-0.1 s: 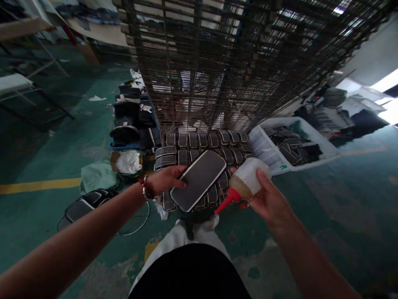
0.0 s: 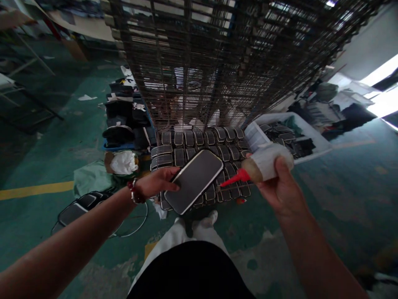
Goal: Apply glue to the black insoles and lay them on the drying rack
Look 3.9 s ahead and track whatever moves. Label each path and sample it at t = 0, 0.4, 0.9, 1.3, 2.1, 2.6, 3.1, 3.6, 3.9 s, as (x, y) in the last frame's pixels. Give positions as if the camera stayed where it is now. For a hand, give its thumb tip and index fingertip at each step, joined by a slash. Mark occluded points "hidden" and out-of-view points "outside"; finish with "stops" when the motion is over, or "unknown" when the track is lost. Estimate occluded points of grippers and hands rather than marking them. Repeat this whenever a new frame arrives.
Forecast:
glue squeeze bottle with red nozzle: (264, 164) (273, 157) (274, 163) (267, 169) (246, 179) (240, 192) (239, 195) (237, 163) (231, 171)
black insole with white edging: (195, 181) (197, 189) (198, 188) (197, 187) (189, 186) (186, 187) (183, 178) (201, 186) (198, 183)
left hand: (180, 191)/(190, 174) (181, 198)/(191, 187) (183, 197)/(191, 187) (184, 195)/(191, 184) (181, 187)/(191, 175) (180, 184)/(189, 175) (179, 176)/(184, 169) (197, 193)/(201, 180) (195, 191)/(199, 178)
right hand: (276, 158)/(265, 154) (285, 153)/(279, 151) (288, 158)/(279, 158) (281, 164)/(273, 161) (255, 176)/(252, 172) (247, 196)/(249, 177) (243, 198)/(246, 183) (242, 159)/(244, 157) (236, 169)/(239, 164)

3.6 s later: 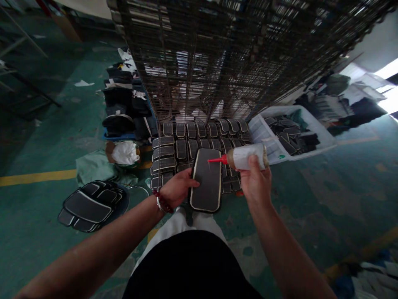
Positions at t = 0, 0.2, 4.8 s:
glue squeeze bottle with red nozzle: (246, 157) (239, 165) hidden
right hand: (253, 154)/(254, 151) (246, 164)/(248, 158) unknown

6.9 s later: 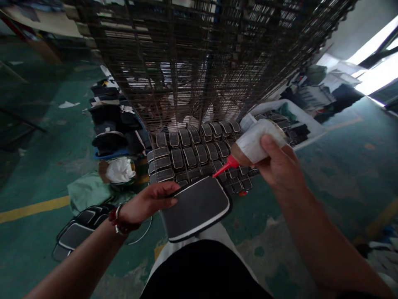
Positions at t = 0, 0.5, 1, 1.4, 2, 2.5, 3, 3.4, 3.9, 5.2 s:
glue squeeze bottle with red nozzle: (255, 143) (260, 152) (270, 168) (264, 161) (272, 170) (269, 163) (259, 169) (252, 182) (246, 199) (240, 198)
black insole with white edging: (196, 208) (192, 208) (191, 206) (197, 220) (195, 206) (198, 200) (193, 203) (189, 206) (185, 204) (184, 182)
left hand: (181, 201)/(184, 199) (174, 201)/(177, 197) (172, 200)/(176, 194) (178, 209)/(182, 203) (179, 201)/(181, 195) (187, 201)/(185, 194) (184, 198)/(182, 189) (184, 194)/(178, 187) (177, 188)/(174, 185) (169, 184)/(170, 175)
right hand: (263, 135)/(258, 138) (270, 142)/(262, 147) (283, 158)/(271, 157) (276, 152)/(264, 153) (287, 162)/(272, 162) (284, 155)/(272, 156) (270, 162)/(261, 164) (263, 177)/(257, 174) (255, 200)/(252, 183) (247, 204)/(247, 180)

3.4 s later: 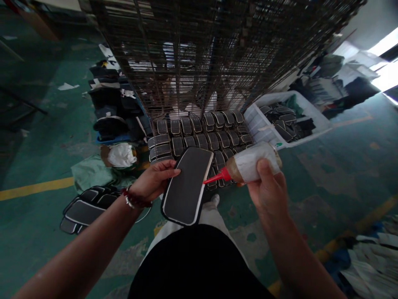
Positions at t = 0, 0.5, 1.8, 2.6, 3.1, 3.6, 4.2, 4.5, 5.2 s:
glue squeeze bottle with red nozzle: (251, 164) (244, 178) (238, 179) (253, 158) (215, 180) (219, 176) (220, 177) (250, 159) (275, 121)
black insole with white edging: (187, 185) (183, 184) (183, 165) (167, 155) (192, 151) (196, 155) (192, 165) (193, 163) (193, 178)
left hand: (182, 174)/(177, 168) (176, 169)/(173, 166) (168, 166)/(170, 158) (157, 163)/(154, 160) (186, 163)/(184, 162) (186, 188)/(185, 180) (185, 172)/(187, 155) (183, 174)/(182, 157) (174, 190)/(182, 166)
right hand: (262, 158)/(256, 157) (252, 179)/(251, 165) (244, 184)/(247, 163) (267, 154)/(252, 152) (226, 175)/(218, 170) (233, 167)/(223, 163) (226, 164)/(217, 163) (268, 147)/(258, 140) (287, 115)/(282, 109)

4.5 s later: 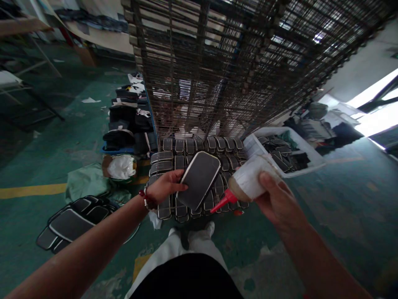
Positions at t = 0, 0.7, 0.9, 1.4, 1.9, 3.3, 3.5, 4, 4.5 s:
glue squeeze bottle with red nozzle: (250, 180) (269, 152) (268, 157) (267, 162) (265, 168) (251, 199) (253, 205) (235, 206) (237, 174)
black insole with white edging: (199, 180) (198, 194) (197, 192) (198, 192) (200, 194) (189, 203) (189, 201) (188, 192) (206, 198)
left hand: (189, 189)/(190, 173) (180, 203)/(189, 181) (180, 202)/(189, 179) (185, 200)/(189, 183) (191, 200)/(197, 190) (187, 191)/(194, 184) (187, 188)/(194, 183) (182, 184)/(184, 178) (201, 202)/(206, 189)
right hand: (264, 171)/(256, 165) (277, 149)/(274, 144) (276, 152)/(275, 149) (276, 157)/(273, 156) (279, 162)/(271, 163) (259, 203)/(256, 185) (263, 213)/(258, 190) (247, 201)/(242, 195) (240, 173)/(245, 170)

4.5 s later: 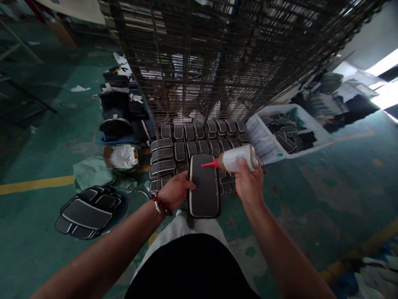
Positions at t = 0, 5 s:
black insole with white edging: (86, 215) (78, 212)
left hand: (199, 190)/(204, 176) (99, 208)/(79, 220)

